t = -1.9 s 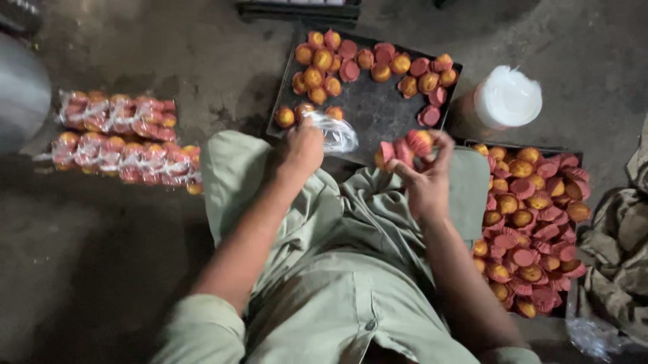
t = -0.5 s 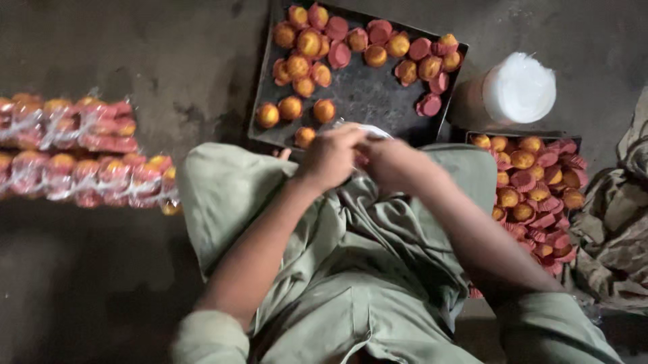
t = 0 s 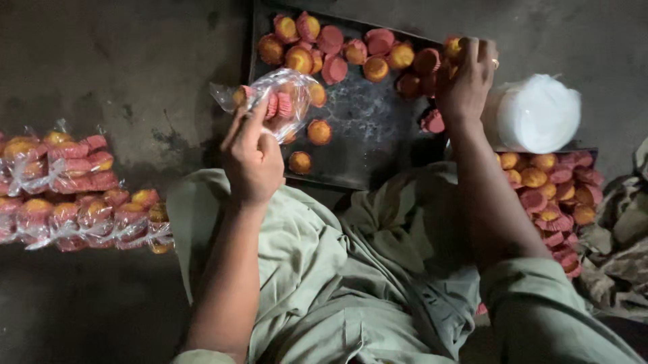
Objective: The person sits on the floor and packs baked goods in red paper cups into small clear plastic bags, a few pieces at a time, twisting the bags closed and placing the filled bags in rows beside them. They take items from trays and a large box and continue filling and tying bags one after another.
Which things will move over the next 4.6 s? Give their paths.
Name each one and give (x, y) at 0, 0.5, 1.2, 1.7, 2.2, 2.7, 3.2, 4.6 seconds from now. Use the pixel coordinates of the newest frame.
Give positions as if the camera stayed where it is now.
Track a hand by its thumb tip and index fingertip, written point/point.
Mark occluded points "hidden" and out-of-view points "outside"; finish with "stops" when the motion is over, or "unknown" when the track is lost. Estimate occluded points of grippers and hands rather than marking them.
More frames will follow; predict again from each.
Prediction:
clear plastic bag for cupcakes: (271, 101) (258, 136) (280, 137) (386, 281) (429, 287) (475, 298) (494, 304) (517, 327)
bunch of cupcakes in red cups: (267, 102) (264, 128) (288, 131) hidden hidden hidden hidden hidden
bunch of cupcakes in red cups: (427, 69) (431, 75) (358, 72) (379, 228) hidden hidden hidden hidden
cupcake in red paper cup: (455, 49) (449, 59) (469, 86) stops
left hand: (263, 122)/(270, 86) (246, 150)/(247, 116) (277, 143)/(280, 117) (343, 213)/(364, 191) (475, 265)/(488, 247) (555, 356)/(557, 346) (546, 331)/(546, 329) (443, 294)/(448, 284)
right hand: (442, 49)/(457, 35) (431, 77)/(451, 58) (339, 76)/(379, 47) (378, 242)/(393, 231) (432, 260)/(426, 245) (470, 298)/(470, 282) (503, 349)/(499, 326) (462, 320)/(469, 306)

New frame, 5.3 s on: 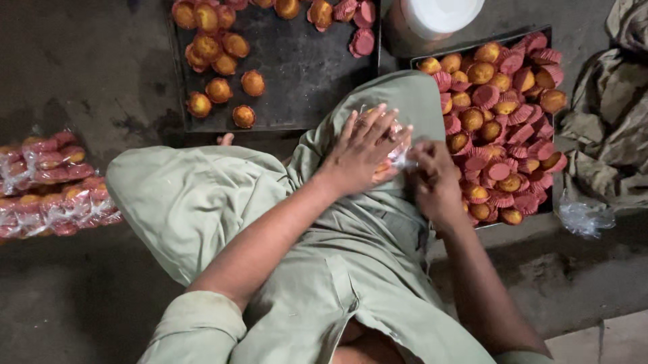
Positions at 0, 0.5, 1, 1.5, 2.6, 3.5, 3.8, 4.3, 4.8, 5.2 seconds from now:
clear plastic bag for cupcakes: (385, 152) (350, 152) (104, 104) (72, 154) (80, 149) stops
clear plastic bag for cupcakes: hidden hidden hidden hidden (393, 50) (281, 144) (288, 151) (288, 143) (298, 160) (184, 56)
left hand: (397, 173)/(411, 130) (375, 184)/(388, 176) (61, 110)/(73, 106) (62, 150)/(46, 148) (270, 141)/(257, 111) (249, 133)/(244, 146) (254, 137)/(253, 150) (271, 140)/(264, 148) (288, 146)/(290, 129) (196, 67)/(180, 52)
right hand: (415, 172)/(411, 159) (396, 186)/(383, 169) (352, 123)/(355, 112) (339, 115)/(346, 111) (417, 50)/(413, 41) (311, 120)/(320, 116) (323, 116)/(333, 97) (326, 148)/(328, 144) (311, 167)/(300, 152) (248, 125)/(239, 111)

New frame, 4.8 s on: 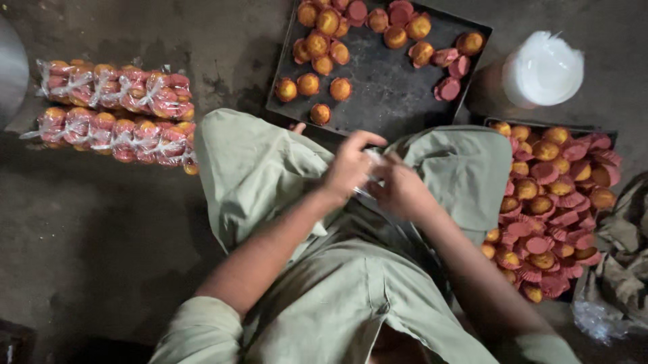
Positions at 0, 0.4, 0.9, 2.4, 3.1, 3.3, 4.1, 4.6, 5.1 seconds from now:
clear plastic bag for cupcakes: (371, 174) (299, 47) (299, 38) (343, 147) (410, 149) (402, 140) (289, 64) (250, 32) (256, 33)
bunch of cupcakes in red cups: (310, 86) (310, 86) (321, 83) (372, 129) (402, 160) (394, 158) (288, 74) (254, 41) (255, 38)
bunch of cupcakes in red cups: hidden hidden hidden hidden hidden hidden (326, 31) (315, 33) (353, 5)
left hand: (368, 157)/(379, 143) (305, 59)/(297, 42) (298, 65)/(294, 50) (337, 128)/(345, 124) (405, 131)/(434, 126) (398, 114)/(410, 107) (266, 68)/(276, 44) (227, 47)/(232, 16) (240, 43)/(243, 13)
right hand: (377, 185)/(371, 168) (334, 126)/(330, 111) (311, 89)/(309, 74) (367, 155)/(377, 117) (390, 165)/(377, 151) (386, 160)/(373, 146) (334, 41)/(323, 21) (310, 55)/(306, 31) (351, 21)/outside

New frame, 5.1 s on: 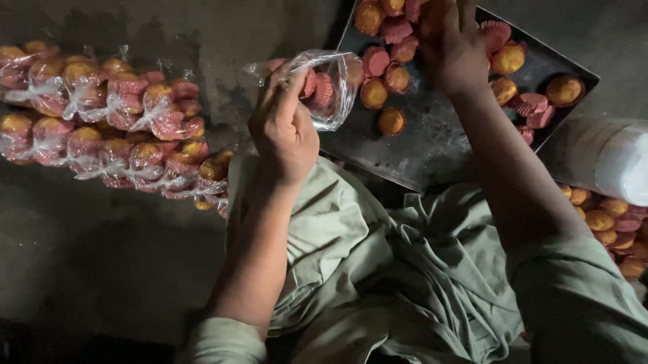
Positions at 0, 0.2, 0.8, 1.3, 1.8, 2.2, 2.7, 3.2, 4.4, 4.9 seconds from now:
clear plastic bag for cupcakes: (316, 89) (337, 95) (450, 200) (513, 274) (498, 258) (509, 281) (397, 285) (479, 263) (466, 285) (207, 110)
bunch of cupcakes in red cups: (310, 86) (329, 91) hidden hidden hidden hidden hidden hidden hidden hidden
bunch of cupcakes in red cups: (435, 22) (446, 32) (450, 193) hidden hidden hidden hidden hidden hidden hidden
left hand: (290, 96)/(304, 62) (312, 103)/(331, 74) (441, 217)/(476, 205) outside outside/(558, 355) (505, 293)/(522, 286) (379, 289)/(370, 303) (502, 309)/(510, 291) (465, 275)/(468, 278) (181, 98)/(184, 94)
right hand: (425, 40)/outside (431, 43)/(471, 1) (438, 219)/(432, 199) (508, 295)/(514, 282) (487, 344)/(493, 327) (520, 313)/(540, 310) (431, 328)/(425, 311) (491, 300)/(512, 287) (519, 296)/(536, 282) (489, 243)/(500, 243)

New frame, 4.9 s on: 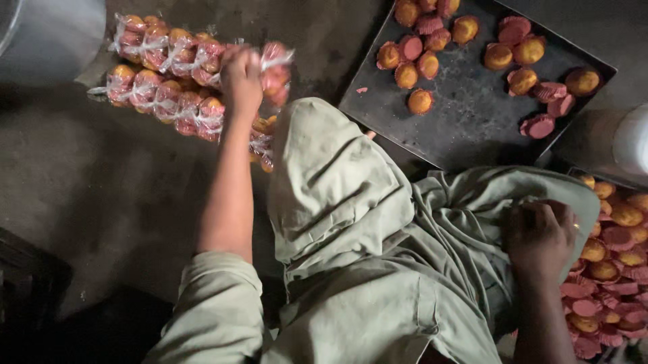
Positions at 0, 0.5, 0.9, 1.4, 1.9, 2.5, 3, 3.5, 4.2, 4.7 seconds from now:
clear plastic bag for cupcakes: (271, 71) (260, 81) (269, 77) stops
clear plastic bag for cupcakes: hidden hidden outside outside (436, 172) (393, 144) (389, 144) (379, 155) (417, 173) (431, 157)
left hand: (255, 55)/(257, 53) (284, 82)/(271, 68) (314, 116)/(309, 100) (381, 146)/(388, 120) (419, 143)/(422, 146) (391, 137)/(394, 146) (351, 124)/(354, 135) (371, 125)/(378, 128) (410, 154)/(409, 154) (392, 140)/(381, 149)
right hand: (515, 215)/(526, 216) (544, 198)/(558, 188) (642, 144)/outside outside (484, 223)/(485, 211) (405, 163)/(406, 132) (388, 164)/(387, 150) (388, 161)/(391, 146) (429, 184)/(426, 164) (482, 158)/(485, 156)

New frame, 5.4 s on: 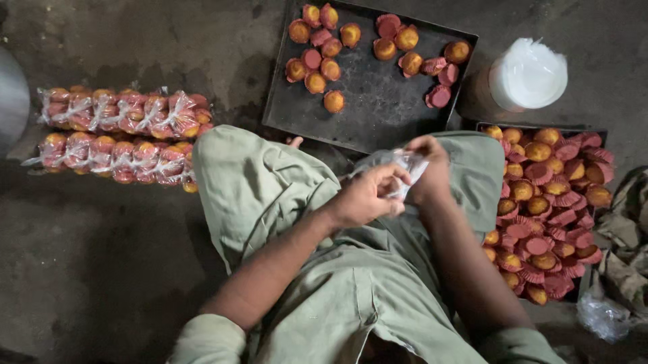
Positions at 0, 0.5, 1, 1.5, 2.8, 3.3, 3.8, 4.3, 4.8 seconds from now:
clear plastic bag for cupcakes: (397, 172) (341, 125) (291, 14) (337, 23) (382, 161) (378, 168) (263, 54) (250, 46) (248, 48)
bunch of cupcakes in red cups: (324, 81) (324, 81) (332, 66) (358, 74) (384, 148) (325, 105) (262, 59) (253, 58) (254, 61)
cupcake in red paper cup: hidden hidden hidden hidden hidden (351, 126) (349, 124) (335, 99) (311, 42)
left hand: (387, 193)/(386, 175) (328, 108)/(323, 92) (311, 47)/(285, 6) (346, 76)/(342, 44) (376, 146)/(387, 142) (385, 141)/(404, 130) (255, 69)/(261, 41) (229, 64)/(227, 29) (230, 63)/(227, 30)
right hand: (403, 157)/(410, 151) (359, 144)/(352, 119) (324, 56)/(340, 40) (350, 69)/(373, 49) (388, 167)/(380, 148) (378, 172)/(375, 165) (338, 127)/(344, 115) (327, 107)/(329, 91) (302, 49)/(300, 28)

